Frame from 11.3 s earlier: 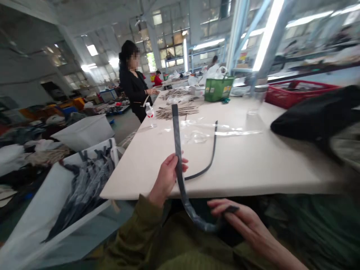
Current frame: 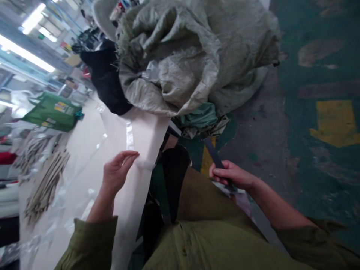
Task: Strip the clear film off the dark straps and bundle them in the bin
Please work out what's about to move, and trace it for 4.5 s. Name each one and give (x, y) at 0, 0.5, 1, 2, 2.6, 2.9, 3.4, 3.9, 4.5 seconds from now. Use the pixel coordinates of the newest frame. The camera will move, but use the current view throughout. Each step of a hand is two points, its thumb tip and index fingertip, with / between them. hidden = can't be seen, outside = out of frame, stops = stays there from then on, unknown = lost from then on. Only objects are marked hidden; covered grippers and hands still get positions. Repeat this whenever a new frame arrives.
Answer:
dark strap: (236, 195) (123, 193) (100, 194) (83, 193) (109, 206) (108, 208) (125, 220) (118, 232) (132, 221)
clear film sleeve: (130, 138) (130, 168) (130, 168) (112, 183) (112, 186) (110, 187) (107, 188) (113, 186) (119, 186)
left hand: (137, 156)/(136, 154) (102, 199)/(107, 194) (57, 212)/(58, 203) (84, 227)/(95, 221) (95, 224)/(104, 215) (106, 219)/(114, 209) (81, 231)/(94, 224) (94, 233)/(107, 225) (109, 228)/(123, 219)
right hand: (209, 171)/(208, 177) (125, 206)/(128, 196) (100, 210)/(108, 207) (79, 211)/(99, 213) (103, 223)/(117, 221) (104, 218)/(117, 222) (115, 238)/(139, 240) (115, 246)/(136, 244) (151, 224)/(167, 226)

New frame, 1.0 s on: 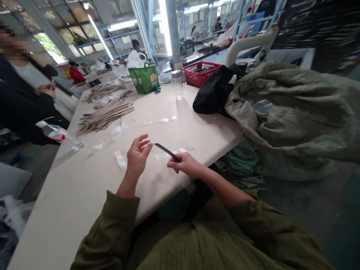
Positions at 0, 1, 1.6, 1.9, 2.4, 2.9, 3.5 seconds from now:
dark strap: (172, 155) (175, 147) (176, 168) (176, 169) (179, 187) (175, 191) (183, 192)
clear film sleeve: (179, 151) (164, 153) (163, 155) (161, 155) (161, 154) (164, 155) (167, 158)
left hand: (151, 145)/(149, 140) (158, 168)/(158, 170) (167, 172)/(169, 171) (172, 175)/(174, 173) (160, 169)/(161, 171) (163, 178)/(166, 180) (175, 183)/(178, 185)
right hand: (167, 166)/(170, 168) (168, 156)/(169, 167) (169, 176)/(172, 183) (172, 174)/(175, 184) (172, 193)/(176, 210) (174, 199)/(175, 210) (199, 207)/(201, 219)

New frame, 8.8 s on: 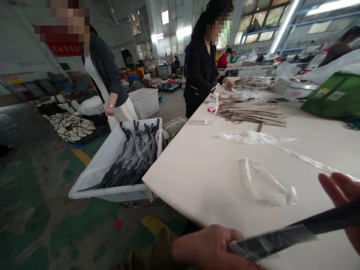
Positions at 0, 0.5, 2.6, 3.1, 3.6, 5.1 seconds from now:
dark strap: (270, 243) (172, 190) hidden hidden hidden hidden
clear film sleeve: (273, 242) (190, 206) hidden hidden hidden hidden
curled clear film strip: (264, 184) (264, 184) (264, 184) (296, 184) (332, 198) outside
long clear film strip: (278, 146) (278, 146) (278, 146) (278, 146) (285, 151) outside
left hand: (257, 269)/outside (169, 182)/(172, 172) unknown

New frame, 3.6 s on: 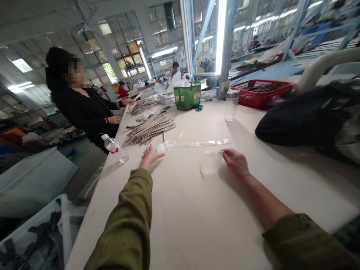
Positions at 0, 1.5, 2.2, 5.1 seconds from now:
curled clear film strip: (211, 163) (215, 152) hidden hidden
long clear film strip: (183, 145) (231, 143) hidden hidden
left hand: (164, 155)/(150, 144) (214, 155)/(215, 152) (226, 183)/(217, 159) unknown

